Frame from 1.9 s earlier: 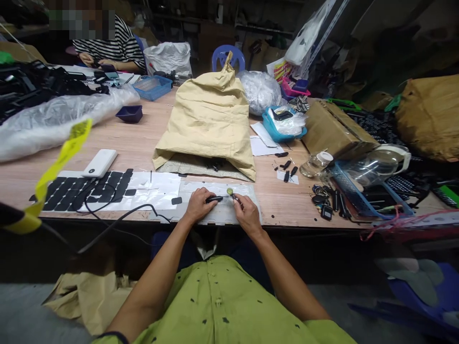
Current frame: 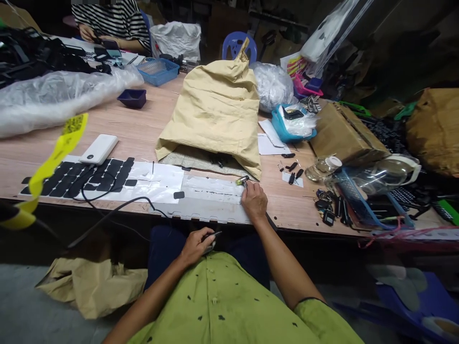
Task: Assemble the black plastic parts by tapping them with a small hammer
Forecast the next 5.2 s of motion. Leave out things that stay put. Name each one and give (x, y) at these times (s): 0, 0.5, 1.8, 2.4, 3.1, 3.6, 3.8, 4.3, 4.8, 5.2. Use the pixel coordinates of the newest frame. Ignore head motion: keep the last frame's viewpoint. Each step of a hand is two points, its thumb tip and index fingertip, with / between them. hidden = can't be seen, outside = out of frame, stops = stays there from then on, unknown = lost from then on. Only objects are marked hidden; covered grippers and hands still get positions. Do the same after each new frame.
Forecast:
small hammer with yellow-green head: (254, 199) (254, 198) (253, 196) (238, 208) (247, 195) (253, 195) stops
black plastic part: hidden hidden (219, 197) (217, 195) (220, 196) (219, 190) (220, 213) hidden hidden hidden
left hand: (213, 235)/(215, 236) (228, 231)/(227, 235) (216, 199)/(217, 195) (217, 199)/(218, 195) (219, 197)/(219, 195) (214, 187)/(212, 197) (216, 215)/(216, 218) (208, 239)/(207, 240) (207, 158)/(207, 157) (208, 174)/(207, 172)
right hand: (246, 189)/(245, 183) (246, 189)/(244, 183) (248, 193)/(248, 188) (236, 206)/(230, 202) (245, 193)/(241, 188) stops

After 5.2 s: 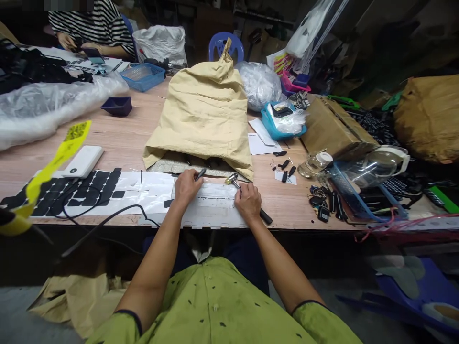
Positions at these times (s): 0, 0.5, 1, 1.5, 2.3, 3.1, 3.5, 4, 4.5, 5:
small hammer with yellow-green head: (247, 197) (247, 196) (236, 211) (228, 212) (247, 197) (247, 196) (247, 198) (246, 198) (243, 200) (234, 211)
black plastic part: (200, 174) (211, 201) (211, 200) (210, 201) (210, 199) hidden hidden hidden hidden hidden
left hand: (201, 178)/(199, 177) (209, 203)/(211, 200) (209, 204)/(212, 200) (210, 204)/(212, 200) (206, 199)/(209, 204) (216, 202)/(216, 204) (190, 162)/(184, 158) (209, 203)/(209, 200) stops
right hand: (239, 191)/(238, 188) (240, 192)/(238, 187) (232, 208)/(225, 200) (224, 209)/(217, 202) (239, 191)/(238, 186) (239, 191)/(237, 186) (238, 191)/(236, 187) (238, 191)/(236, 187) (237, 197)/(233, 191) (229, 208)/(222, 200)

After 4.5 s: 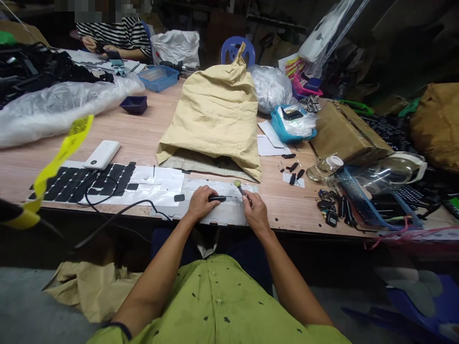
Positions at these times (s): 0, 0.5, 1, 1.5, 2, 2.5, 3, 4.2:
small hammer with yellow-green head: (249, 200) (240, 210) (245, 197) (253, 200) (252, 199) (251, 198) (251, 200) (245, 206)
black plastic part: (217, 199) (218, 198) (218, 198) (218, 195) (210, 238) hidden hidden hidden
left hand: (216, 201)/(217, 198) (217, 201)/(217, 198) (218, 201)/(218, 197) (216, 193)/(217, 197) (212, 238)/(213, 239) (225, 196)/(224, 199) (216, 165)/(212, 162) (216, 198)/(216, 196)
right hand: (244, 196)/(239, 191) (236, 206)/(229, 198) (242, 195)/(237, 188) (245, 192)/(243, 186) (244, 191)/(242, 186) (244, 191)/(242, 185) (243, 192)/(241, 187) (241, 202)/(236, 196)

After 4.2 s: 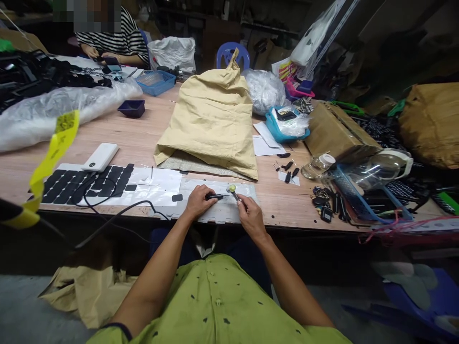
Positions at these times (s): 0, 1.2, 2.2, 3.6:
small hammer with yellow-green head: (242, 204) (252, 198) (253, 200) (252, 205)
left hand: (214, 198)/(214, 196) (215, 198)/(216, 196) (212, 237)/(209, 240) (240, 161)/(235, 151)
right hand: (239, 201)/(234, 195) (247, 193)/(244, 187) (245, 193)/(242, 189) (245, 197)/(242, 192)

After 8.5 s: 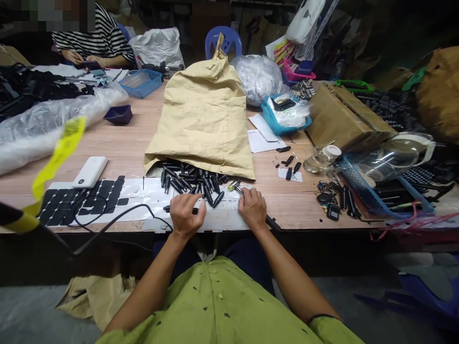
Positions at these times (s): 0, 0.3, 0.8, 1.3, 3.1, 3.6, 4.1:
black plastic part: (192, 210) (195, 209) (197, 202) (213, 207) hidden hidden hidden
left hand: (200, 198)/(201, 193) (199, 210)/(196, 198) (209, 204)/(205, 200) (211, 206)/(212, 202) unknown

